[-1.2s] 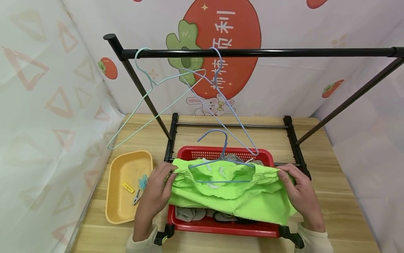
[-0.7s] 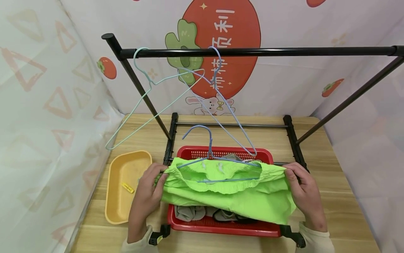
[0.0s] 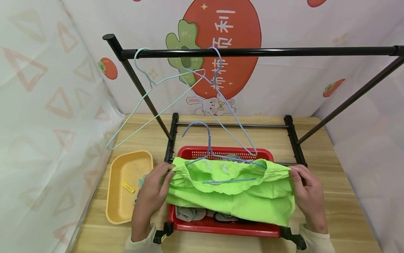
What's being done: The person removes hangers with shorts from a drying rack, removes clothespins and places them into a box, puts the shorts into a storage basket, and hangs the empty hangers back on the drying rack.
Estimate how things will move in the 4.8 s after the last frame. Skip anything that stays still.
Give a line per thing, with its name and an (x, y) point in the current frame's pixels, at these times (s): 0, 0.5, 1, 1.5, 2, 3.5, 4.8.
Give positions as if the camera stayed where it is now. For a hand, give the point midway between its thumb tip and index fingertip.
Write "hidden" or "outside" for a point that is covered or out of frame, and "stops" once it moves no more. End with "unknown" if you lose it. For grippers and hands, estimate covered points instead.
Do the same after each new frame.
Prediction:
blue wire hanger: (214, 167) (216, 168) (213, 169) (206, 166) (209, 171) (226, 174) (309, 142)
left hand: (175, 173) (182, 172) (178, 173) (168, 175) (172, 178) (188, 180) (185, 186)
right hand: (289, 171) (291, 171) (294, 169) (301, 170) (284, 176) (290, 175) (354, 173)

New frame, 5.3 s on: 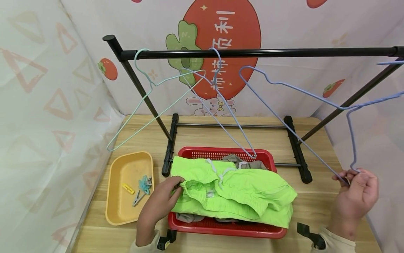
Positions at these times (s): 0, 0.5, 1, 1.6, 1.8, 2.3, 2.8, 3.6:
blue wire hanger: (322, 124) (319, 111) (300, 106) (297, 104) (297, 105) (293, 107) stops
left hand: (185, 187) (186, 186) (191, 188) (184, 186) (178, 184) (170, 175) (174, 174) (172, 179)
right hand: (363, 172) (361, 160) (347, 149) (338, 154) (334, 160) (294, 182) (283, 188) (281, 182)

